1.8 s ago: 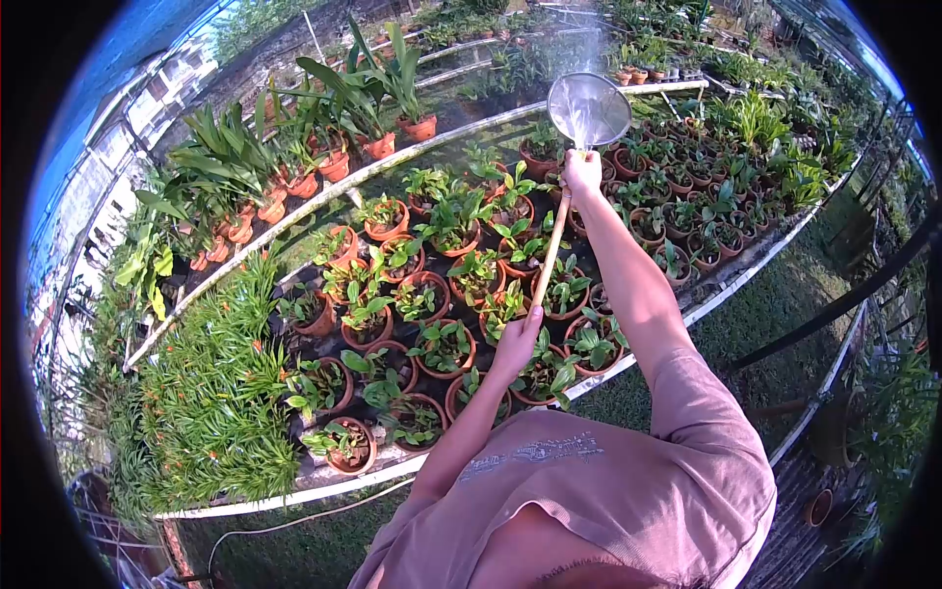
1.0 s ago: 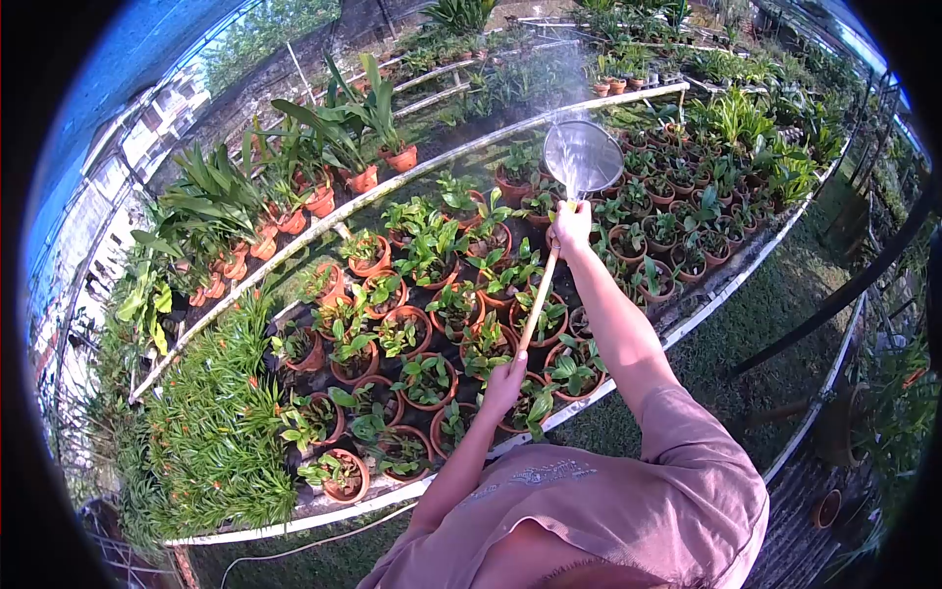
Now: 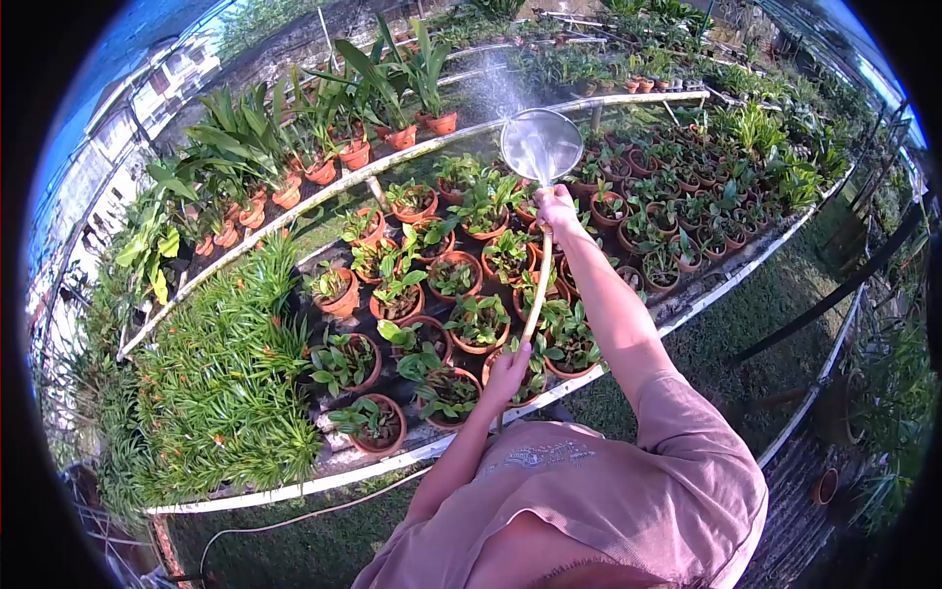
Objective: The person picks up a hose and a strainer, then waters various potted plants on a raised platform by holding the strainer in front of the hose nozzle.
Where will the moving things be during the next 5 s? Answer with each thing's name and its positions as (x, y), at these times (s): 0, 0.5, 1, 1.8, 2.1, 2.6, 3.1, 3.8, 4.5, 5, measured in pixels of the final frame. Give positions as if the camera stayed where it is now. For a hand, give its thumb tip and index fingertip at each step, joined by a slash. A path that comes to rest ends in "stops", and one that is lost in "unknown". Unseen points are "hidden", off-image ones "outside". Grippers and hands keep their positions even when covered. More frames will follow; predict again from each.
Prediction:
round metal mesh strainer: (540, 146) (640, 141) (678, 103) (667, 120) (660, 162) (696, 259) (730, 306) (743, 310) stops
yellow garden hose: (542, 286) (595, 272) (651, 214) (644, 226) (618, 286) (587, 377) (595, 403) (605, 405) (616, 408) (610, 402)
left hand: (526, 345)/(523, 373) (574, 325)/(561, 354) (645, 255)/(635, 288) (631, 270)/(623, 295) (590, 329)/(578, 352) (536, 418)/(526, 437) (538, 435)/(515, 448) (546, 435)/(524, 448) (563, 433)/(543, 445) (562, 432)/(544, 448)
right hand: (538, 190)/(543, 192) (620, 178)/(626, 182) (661, 136)/(668, 141) (651, 152)/(658, 155) (641, 201)/(647, 204) (653, 294)/(660, 300) (678, 333)/(685, 339) (688, 336)/(695, 342) (695, 339)/(701, 345) (688, 330)/(696, 335)

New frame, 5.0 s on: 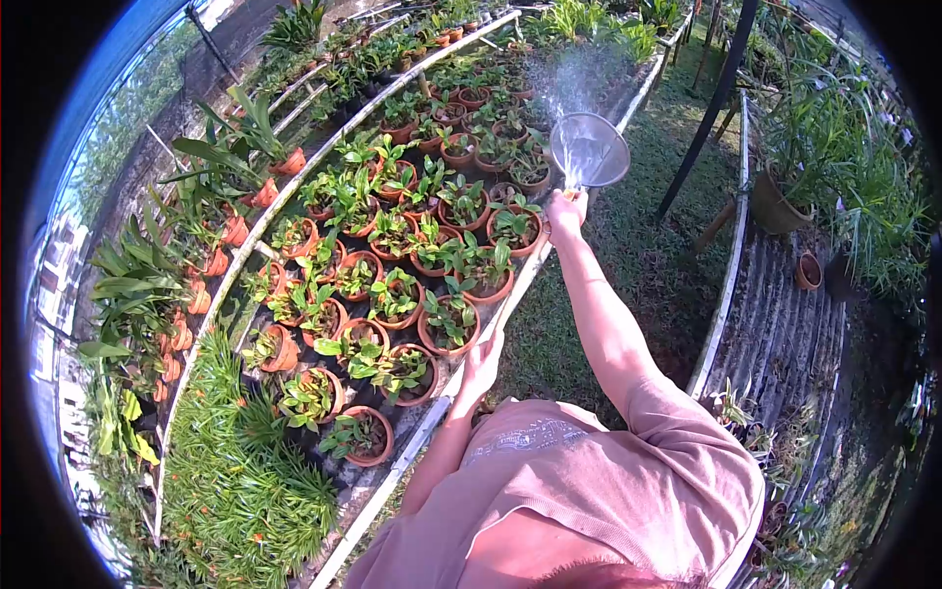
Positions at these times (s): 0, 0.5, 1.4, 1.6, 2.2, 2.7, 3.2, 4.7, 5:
round metal mesh strainer: (589, 150) (572, 153) (428, 275) (405, 286) (405, 237) (375, 264) (314, 347) (282, 404) (232, 400)
yellow garden hose: (523, 287) (531, 296) (398, 423) (386, 435) (385, 407) (363, 430) (322, 478) (321, 520) (301, 516)
left hand: (497, 336)/(493, 360) (503, 351)/(493, 376) (367, 470)/(379, 483) (362, 483)/(373, 496) (374, 463)/(387, 481) (357, 483)/(370, 501) (317, 520)/(328, 536) (320, 548)/(332, 551) (314, 546)/(323, 556)
right hand: (556, 191)/(566, 192) (555, 202)/(561, 202) (420, 323)/(432, 323) (404, 331)/(412, 333) (395, 294)/(406, 294) (363, 323)/(376, 319) (317, 386)/(327, 384) (297, 444)/(308, 439) (259, 440)/(265, 437)

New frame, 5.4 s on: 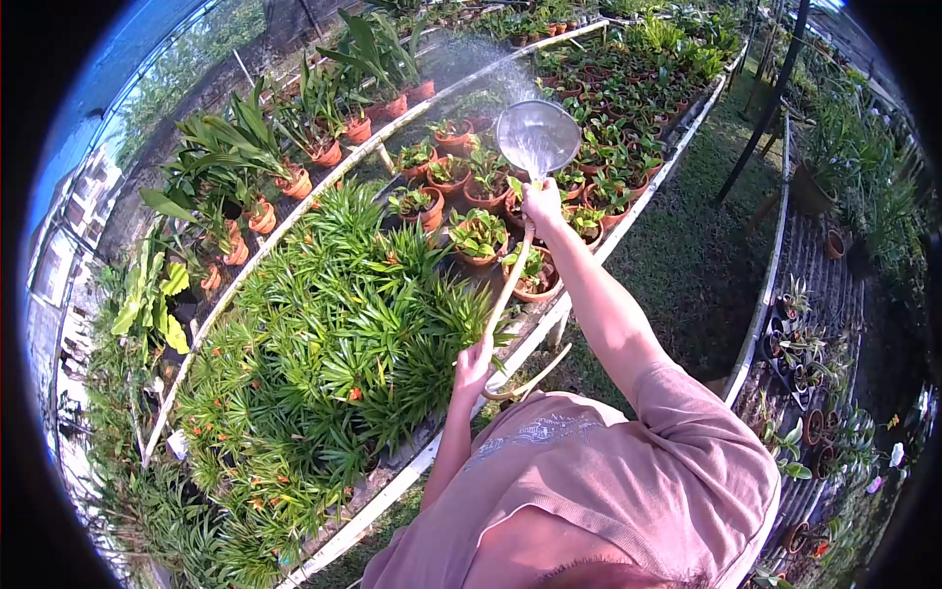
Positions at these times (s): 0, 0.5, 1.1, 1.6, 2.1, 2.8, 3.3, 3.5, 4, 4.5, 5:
round metal mesh strainer: (537, 137) (673, 172) (592, 169) (679, 177) (635, 209) (450, 239) (503, 233) (490, 236) (612, 238) (559, 238) (454, 257)
yellow garden hose: (509, 287) (598, 280) (551, 304) (619, 286) (572, 320) (427, 390) (447, 390) (445, 392) (510, 373) (496, 387) (426, 412)
left hand: (488, 339)/(489, 364) (556, 320)/(548, 342) (518, 346)/(518, 366) (582, 327)/(569, 348) (528, 359)/(523, 375) (399, 435)/(403, 453) (411, 442)/(413, 453) (408, 438)/(407, 455) (460, 420)/(458, 434) (456, 430)/(457, 445) (391, 458)/(390, 477)
right hand: (522, 186)/(530, 186) (643, 201)/(648, 205) (575, 210)/(581, 212) (653, 212)/(658, 216) (613, 240)/(617, 246) (440, 292)/(451, 290) (484, 284)/(494, 285) (477, 288)/(486, 291) (575, 279)/(584, 279) (536, 286)/(544, 287) (444, 310)/(455, 308)

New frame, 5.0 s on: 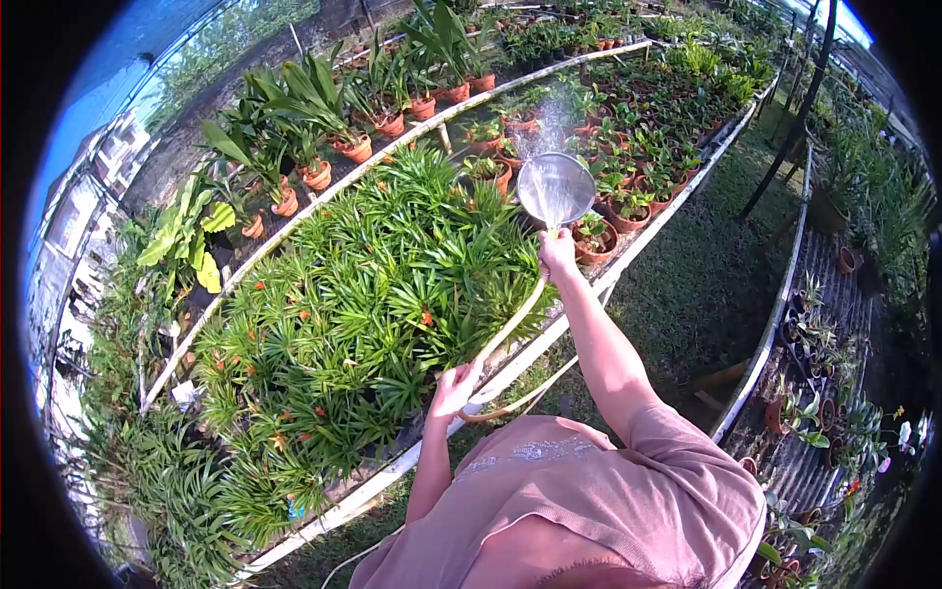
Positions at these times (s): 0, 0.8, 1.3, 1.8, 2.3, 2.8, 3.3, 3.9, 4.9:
round metal mesh strainer: (555, 188) (619, 245) (609, 278) (532, 262) (454, 226) (401, 196) (335, 210) (437, 143) (339, 234)
yellow garden hose: (517, 320) (499, 366) (511, 385) (462, 391) (408, 383) (386, 364) (364, 365) (425, 316) (324, 394)
left hand: (476, 364)/(470, 387) (445, 396)/(432, 417) (452, 410)/(451, 424) (420, 425)/(412, 439) (377, 426)/(377, 443) (361, 411)/(366, 427) (355, 416)/(360, 431) (401, 373)/(405, 395) (300, 435)/(305, 453)
right hand: (541, 232)/(549, 233) (578, 282)/(588, 282) (578, 308)/(585, 312) (512, 306)/(521, 306) (438, 281)/(448, 279) (398, 252)/(409, 246) (347, 262)/(356, 254) (435, 201)/(444, 197) (339, 292)/(349, 289)

